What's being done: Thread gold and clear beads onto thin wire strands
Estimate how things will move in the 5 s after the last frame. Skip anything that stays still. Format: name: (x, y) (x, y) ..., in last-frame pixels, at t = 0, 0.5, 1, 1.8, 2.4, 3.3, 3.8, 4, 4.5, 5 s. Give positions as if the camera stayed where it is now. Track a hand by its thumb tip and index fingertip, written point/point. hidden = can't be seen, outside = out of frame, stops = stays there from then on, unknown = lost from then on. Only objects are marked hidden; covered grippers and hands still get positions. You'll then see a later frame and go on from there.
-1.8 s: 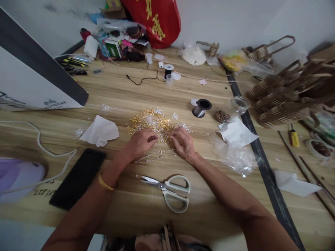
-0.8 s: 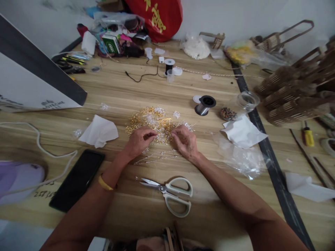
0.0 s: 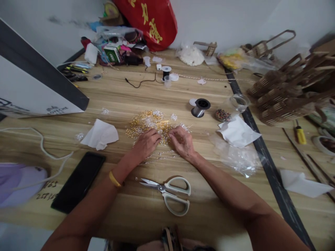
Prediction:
left hand: (161, 139)/(161, 141) (161, 138)/(161, 140) (160, 133)/(159, 132) (163, 139)/(162, 137) stops
right hand: (170, 135)/(170, 137) (171, 135)/(170, 137) (171, 135)/(170, 136) (168, 140)/(166, 140) stops

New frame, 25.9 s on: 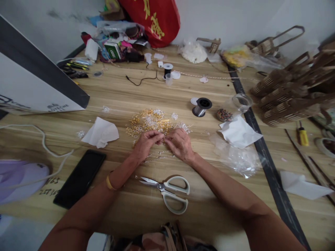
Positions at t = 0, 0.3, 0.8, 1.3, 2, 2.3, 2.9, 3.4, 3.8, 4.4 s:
left hand: (164, 136)/(163, 141) (165, 136)/(163, 140) (163, 134)/(162, 138) (165, 136)/(162, 140) (165, 136)/(162, 139) (164, 136)/(162, 138) (164, 136)/(162, 138) (163, 136)/(162, 138) (163, 136)/(161, 137) (152, 128)/(153, 129)
right hand: (166, 141)/(166, 140) (165, 142)/(166, 138) (169, 142)/(168, 138) (167, 141)/(166, 140) (167, 140)/(165, 139) (167, 139)/(165, 138) (167, 139)/(165, 138) (167, 139)/(165, 138) (167, 139)/(165, 138) (170, 136)/(169, 137)

